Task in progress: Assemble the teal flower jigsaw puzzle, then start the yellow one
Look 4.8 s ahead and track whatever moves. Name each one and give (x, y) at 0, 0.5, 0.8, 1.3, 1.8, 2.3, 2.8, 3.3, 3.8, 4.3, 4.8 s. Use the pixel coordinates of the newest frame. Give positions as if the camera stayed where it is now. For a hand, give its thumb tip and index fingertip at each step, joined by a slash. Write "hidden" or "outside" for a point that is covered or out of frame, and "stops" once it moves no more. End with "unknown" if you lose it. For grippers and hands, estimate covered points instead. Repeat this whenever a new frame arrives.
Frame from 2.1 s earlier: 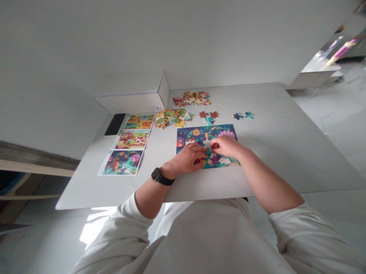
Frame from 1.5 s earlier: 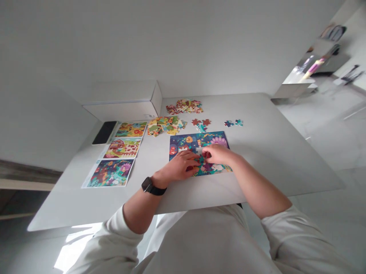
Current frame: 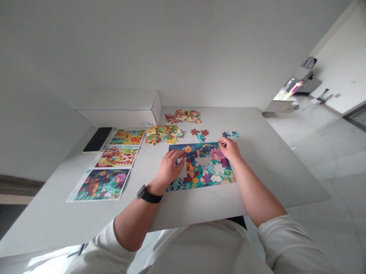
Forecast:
reddish-brown puzzle piece: (205, 132) (205, 132) (205, 132) (210, 131) (193, 159) (189, 160) (188, 158) (187, 164) (183, 174) stops
left hand: (183, 158)/(186, 152) (174, 150)/(174, 146) (173, 150)/(173, 148) (172, 150)/(172, 146) (181, 154)/(179, 149) (190, 163)/(187, 156) (184, 157)/(178, 153) (179, 156)/(178, 153) (184, 168)/(180, 169) (181, 170)/(179, 170) (180, 169)/(178, 170)
right hand: (220, 144)/(217, 142) (212, 134)/(208, 131) (206, 135)/(204, 131) (209, 132)/(212, 128) (193, 157)/(191, 150) (190, 161)/(188, 153) (190, 156)/(193, 154) (189, 164)/(191, 161) (185, 171)/(187, 169) stops

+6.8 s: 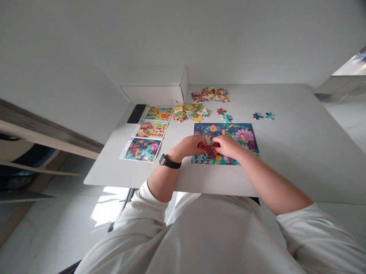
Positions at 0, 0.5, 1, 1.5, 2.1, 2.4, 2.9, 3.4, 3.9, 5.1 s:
reddish-brown puzzle piece: (221, 112) (221, 112) (221, 112) (221, 111) (222, 107) (216, 122) (212, 131) (210, 134) (210, 135) (206, 139)
left hand: (205, 152)/(205, 148) (204, 152)/(205, 148) (201, 128)/(202, 128) (195, 122)/(195, 124) (197, 123)/(196, 123) (206, 127)/(203, 127) (211, 133)/(205, 135) (208, 128)/(204, 131) (209, 131)/(203, 128) (197, 133)/(199, 130)
right hand: (214, 148)/(212, 148) (213, 150)/(212, 149) (235, 117)/(234, 118) (222, 114)/(224, 109) (221, 111)/(222, 112) (213, 127)/(216, 127) (210, 137)/(210, 135) (212, 134)/(214, 134) (211, 134)/(213, 134) (211, 143)/(207, 142)

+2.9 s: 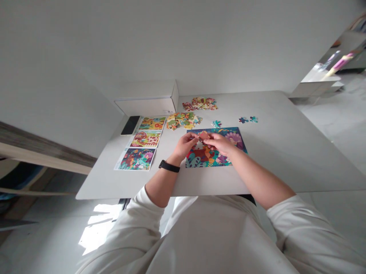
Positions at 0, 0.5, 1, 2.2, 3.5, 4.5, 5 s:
reddish-brown puzzle piece: (203, 135) (201, 139) (201, 140) (199, 144) stops
left hand: (202, 138)/(197, 140) (199, 133)/(196, 136) (200, 136)/(195, 134) (189, 139)/(191, 136) (193, 147)/(196, 143) stops
right hand: (202, 142)/(202, 140) (203, 138)/(205, 138) (203, 139)/(204, 139) (204, 147)/(200, 146) stops

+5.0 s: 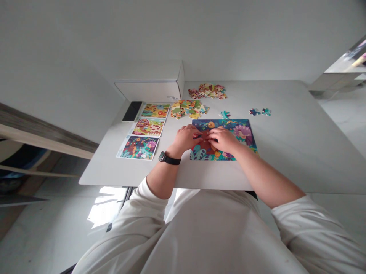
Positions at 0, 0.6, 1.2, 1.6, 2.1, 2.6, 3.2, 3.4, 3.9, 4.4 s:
light teal puzzle piece: (224, 115) (224, 115) (224, 115) (224, 115) (224, 115) (224, 115) (225, 113) (227, 112) (232, 117) (223, 129)
left hand: (199, 139)/(201, 135) (204, 143)/(207, 136) (204, 155)/(208, 135) (204, 155)/(207, 134) (205, 139)/(206, 130) (199, 128)/(201, 126) (201, 129)/(203, 126) (201, 129)/(203, 126) (211, 120)/(211, 118) (222, 128)/(216, 131)
right hand: (209, 140)/(205, 141) (211, 141)/(205, 142) (245, 150)/(235, 133) (246, 153)/(237, 135) (241, 136)/(237, 129) (228, 117)/(222, 111) (228, 118)/(224, 112) (227, 115)/(228, 109) (234, 114)/(237, 110) (225, 129)/(226, 124)

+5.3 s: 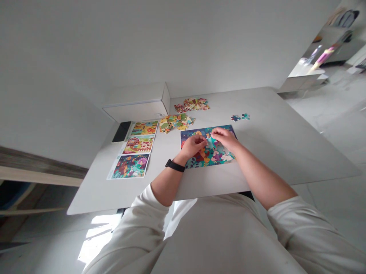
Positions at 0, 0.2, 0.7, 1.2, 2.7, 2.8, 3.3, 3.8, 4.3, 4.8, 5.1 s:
light teal puzzle piece: (211, 142) (211, 141) (208, 135) (214, 134) (228, 146) stops
left hand: (209, 142)/(206, 143) (209, 143)/(205, 144) (204, 135)/(201, 138) (202, 133)/(200, 135) (222, 162)/(227, 155) stops
right hand: (210, 135)/(212, 136) (211, 133)/(213, 136) (209, 134)/(212, 134) (214, 132)/(217, 132) (230, 148)/(229, 147) (230, 148)/(229, 147) (231, 148)/(229, 146) (230, 149)/(229, 147) (230, 148)/(231, 146) (230, 149)/(231, 147) (226, 148)/(232, 147)

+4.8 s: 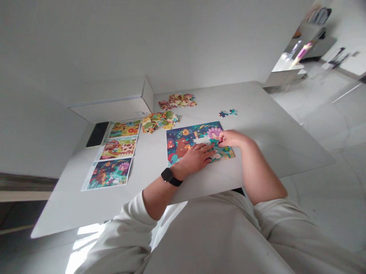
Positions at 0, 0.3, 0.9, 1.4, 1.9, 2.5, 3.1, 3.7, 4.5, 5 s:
teal and navy puzzle piece: (233, 112) (233, 112) (233, 112) (233, 112) (234, 114) (199, 131) (197, 139) (207, 132) (205, 141) (205, 144)
left hand: (211, 159)/(216, 153) (211, 159)/(216, 152) (210, 159)/(216, 151) (203, 150)/(207, 144) (202, 150)/(206, 143) (192, 134)/(193, 132) (195, 137)/(192, 137) (195, 138)/(194, 136) (200, 148)/(205, 145) (203, 153)/(206, 146)
right hand: (218, 147)/(220, 145) (215, 146)/(220, 145) (218, 145)/(218, 142) (235, 116)/(237, 112) (231, 116)/(236, 113) (201, 130)/(201, 125) (197, 138)/(198, 136) (206, 133)/(208, 131) (208, 139)/(206, 138) (210, 138)/(207, 137)

